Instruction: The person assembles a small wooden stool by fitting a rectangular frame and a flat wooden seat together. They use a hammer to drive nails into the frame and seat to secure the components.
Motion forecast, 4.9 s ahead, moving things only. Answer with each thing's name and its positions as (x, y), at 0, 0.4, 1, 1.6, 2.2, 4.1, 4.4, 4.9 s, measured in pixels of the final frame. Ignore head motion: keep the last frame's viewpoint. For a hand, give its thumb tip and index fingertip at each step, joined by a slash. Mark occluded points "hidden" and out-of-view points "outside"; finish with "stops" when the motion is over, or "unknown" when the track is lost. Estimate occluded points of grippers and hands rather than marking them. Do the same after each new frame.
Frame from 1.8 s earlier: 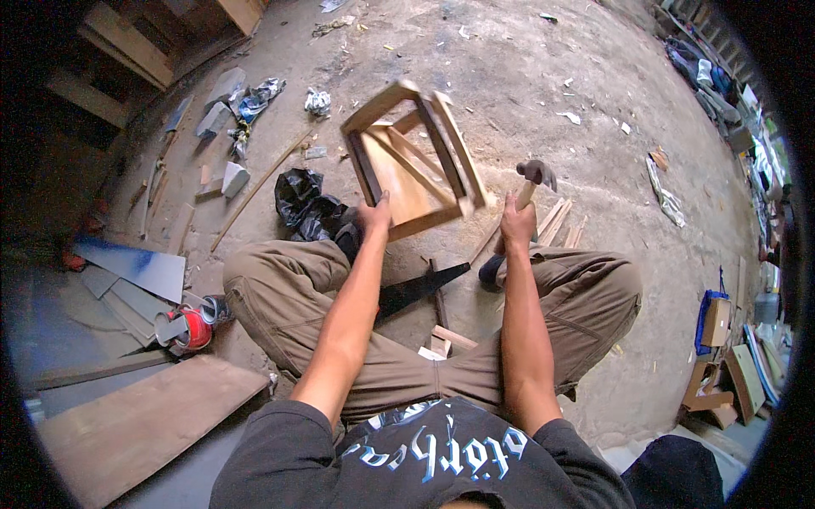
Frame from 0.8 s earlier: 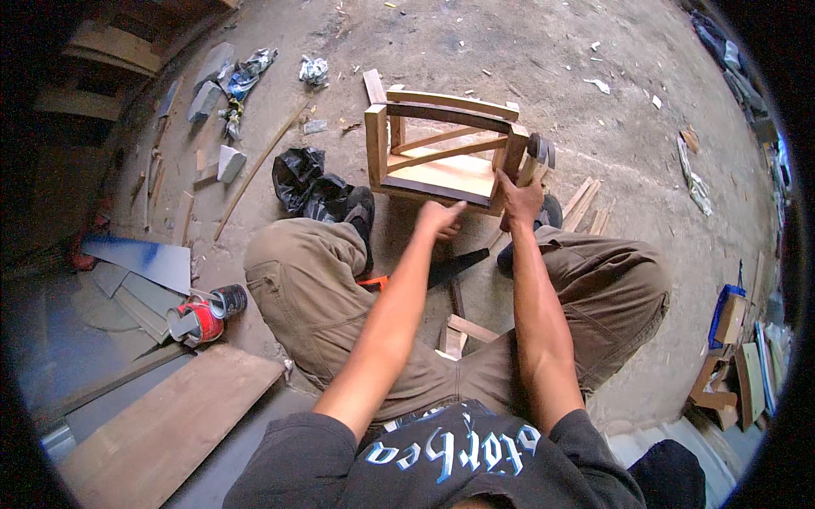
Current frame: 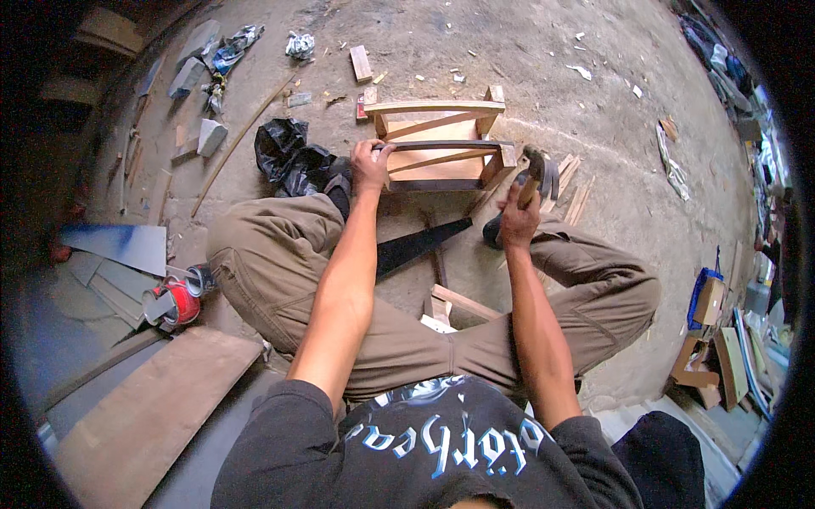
small wooden stool with brown plywood seat: (439, 143) (429, 118) stops
claw hammer with wooden handle: (531, 185) (452, 194) (456, 195) (441, 206) (438, 208) (459, 198) (473, 185) (476, 191)
left hand: (394, 147)/(382, 146) (404, 144)/(389, 143) (410, 137)/(403, 141) (406, 140)/(401, 146) (380, 134)/(389, 142) (398, 135)/(396, 147) stops
right hand: (512, 188)/(513, 191) (443, 206)/(453, 207) (448, 189)/(451, 201) (439, 203)/(447, 212) (439, 206)/(447, 213) (462, 190)/(474, 199) (469, 186)/(473, 195) (470, 191)/(474, 197)

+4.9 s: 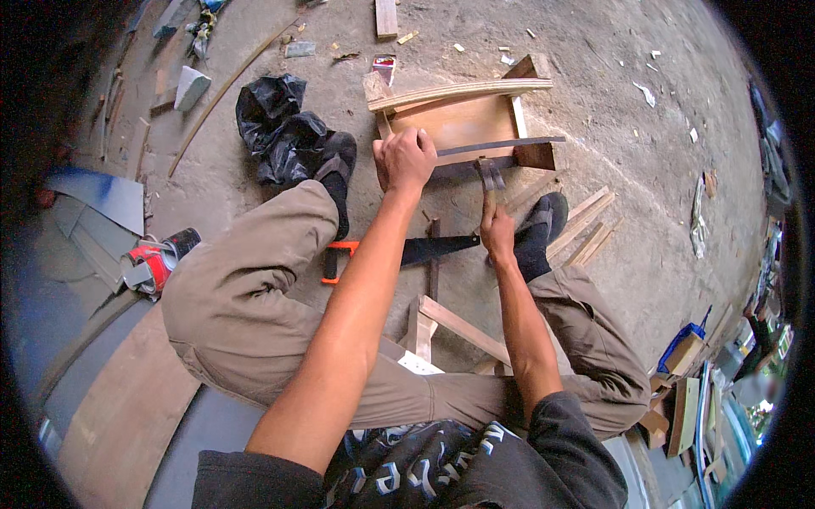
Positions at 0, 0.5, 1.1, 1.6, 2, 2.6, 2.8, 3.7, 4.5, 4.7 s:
small wooden stool with brown plywood seat: (462, 121) (462, 124) (465, 125) (463, 122) (440, 127) (442, 100) (437, 125) (393, 130) (407, 133) (433, 127)
claw hammer with wooden handle: (490, 193) (485, 198) (482, 188) (500, 204) (493, 211) (495, 328) (495, 328) (479, 232) (477, 225) (485, 224)
left hand: (423, 132)/(417, 144) (425, 132)/(420, 143) (428, 132)/(422, 143) (453, 153)/(432, 145) (413, 121)/(384, 118) (281, 92)/(297, 131) (294, 79)/(334, 116) (424, 110)/(409, 120) (454, 141)/(431, 146) (463, 138)/(441, 137)
right hand: (485, 203)/(488, 206) (481, 203)/(482, 215) (478, 201)/(476, 216) (488, 215)/(486, 233) (494, 228)/(507, 229) (559, 119)/(577, 106) (578, 127)/(597, 115) (482, 215)/(490, 220) (463, 245)/(475, 247) (473, 234)/(482, 244)

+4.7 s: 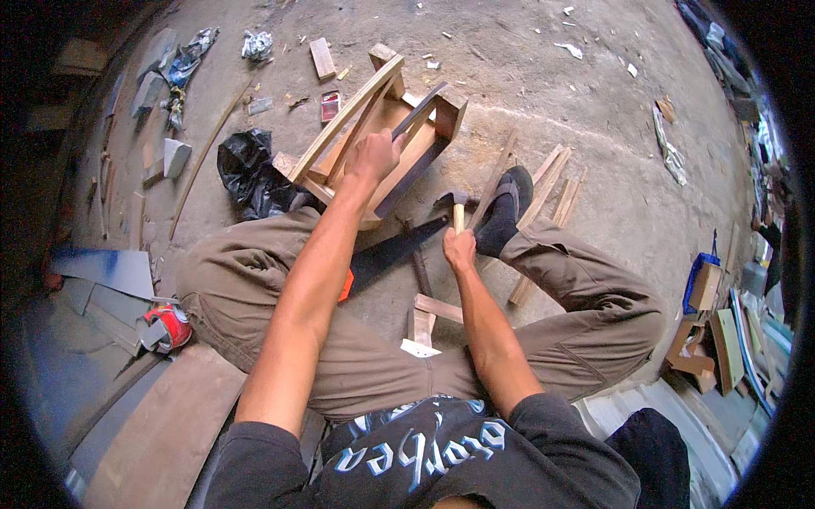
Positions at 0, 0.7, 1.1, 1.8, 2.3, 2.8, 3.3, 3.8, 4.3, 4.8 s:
small wooden stool with brown plywood seat: (376, 137) (380, 140) (383, 137) (365, 143) (325, 98) (349, 111) (396, 125) (427, 138) (373, 86) (401, 95)
claw hammer with wooden handle: (458, 216) (452, 184) (452, 179) (461, 189) (466, 293) stops
left hand: (402, 137)/(386, 144) (410, 154)/(394, 157) (409, 153)/(394, 157) (363, 103)/(350, 118) (225, 72)/(253, 109) (216, 86)/(291, 85) (262, 33)/(261, 34) (333, 73)/(339, 96) (177, 90)/(251, 84) (231, 82)/(272, 97)
right hand: (448, 227)/(461, 235) (442, 194)/(451, 200) (447, 189)/(453, 194) (464, 199)/(475, 207) (406, 55)/(422, 35) (433, 84)/(468, 15) (459, 92)/(465, 32) (448, 134)/(450, 80) (572, 68)/(516, 89) (516, 86)/(522, 100)

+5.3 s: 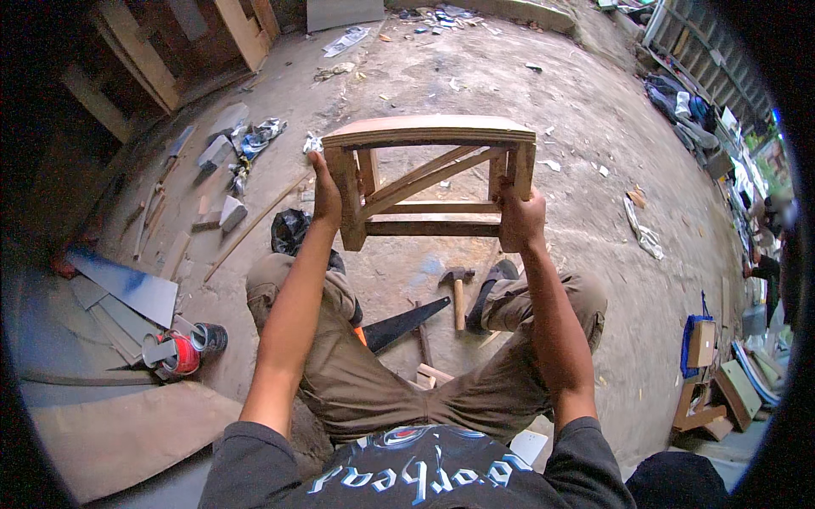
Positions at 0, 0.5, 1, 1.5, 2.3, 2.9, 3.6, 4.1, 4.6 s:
small wooden stool with brown plywood seat: (430, 176) (430, 157) (427, 200) (417, 227) (425, 173) (408, 191) (390, 204) (417, 184) (397, 195)
left hand: (310, 153)/(353, 165) (303, 155)/(341, 152) (320, 155)/(360, 165) (335, 167)/(360, 180) (323, 145)/(342, 155) (304, 170)/(336, 169) (278, 182)/(310, 174) (285, 180)/(317, 172) (274, 190)/(312, 193)
right hand: (502, 182)/(502, 189) (571, 169)/(516, 162) (507, 178)/(490, 186) (503, 181)/(486, 193) (519, 169)/(491, 176) (499, 182)/(477, 195) (478, 197)/(451, 205) (544, 194)/(514, 176) (502, 191)/(477, 200)

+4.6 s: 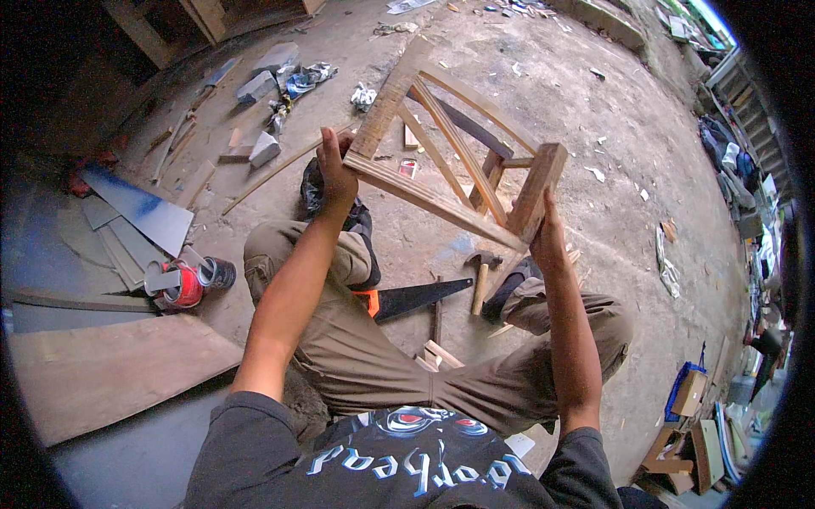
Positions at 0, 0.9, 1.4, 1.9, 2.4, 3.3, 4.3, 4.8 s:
small wooden stool with brown plywood seat: (452, 165) (473, 154) (480, 166) (485, 211) (464, 226) (475, 193) (474, 187) (468, 177)
left hand: (321, 132)/(360, 143) (401, 142)/(426, 163) (419, 130)/(417, 164) (442, 172)/(444, 191) (418, 176)/(426, 195) (425, 218)/(403, 186) (431, 188)/(412, 167) (433, 161)/(414, 145)
right hand: (556, 188)/(527, 190) (536, 215)/(528, 214) (572, 197)/(540, 192) (556, 201)/(532, 204) (533, 205)/(513, 209) (492, 191)/(490, 193) (546, 216)/(551, 192) (536, 187)/(559, 167)

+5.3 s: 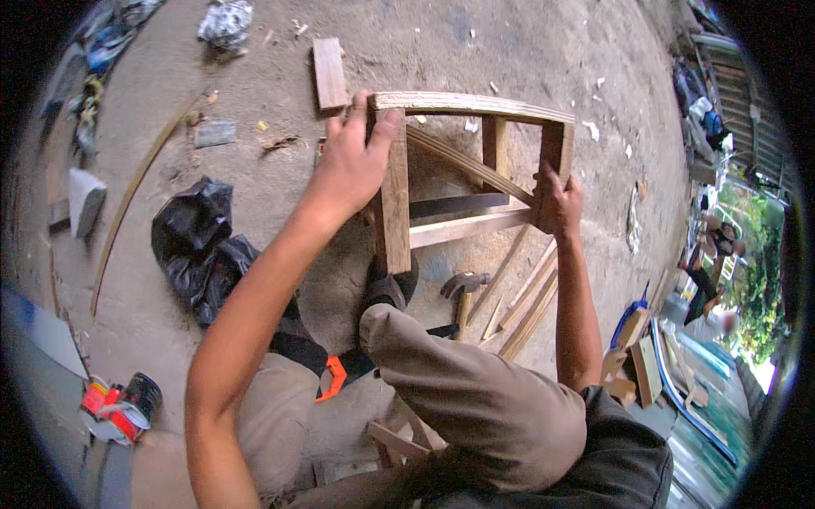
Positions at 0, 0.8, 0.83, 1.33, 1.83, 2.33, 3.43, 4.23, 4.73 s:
small wooden stool with brown plywood seat: (469, 172) (489, 125) (488, 132) (423, 185) (424, 182) (423, 174) (458, 198) stops
claw hammer with wooden handle: (463, 300) (463, 300) (463, 300) (463, 300) (463, 300) (463, 300) (463, 300) (456, 291) (469, 322)
short dark wooden strip: (421, 373) (421, 373) (421, 373) (421, 373) (421, 373) (421, 373) (401, 313) (486, 279) (362, 267)
left hand: (385, 121)/(350, 102) (414, 48)/(419, 33) (411, 57)/(418, 40) (341, 133)/(365, 89) (430, 83)/(394, 100) (426, 79)/(398, 84) (407, 312)/(406, 313) (466, 299)/(507, 286) (371, 299)/(405, 300)
right hand: (543, 170)/(541, 174) (502, 223)/(522, 222) (496, 234)/(515, 231) (418, 280)/(456, 272) (510, 243)/(502, 245) (519, 266)/(505, 255) (425, 331)/(428, 322) (444, 313)/(466, 318) (433, 337)/(434, 327)

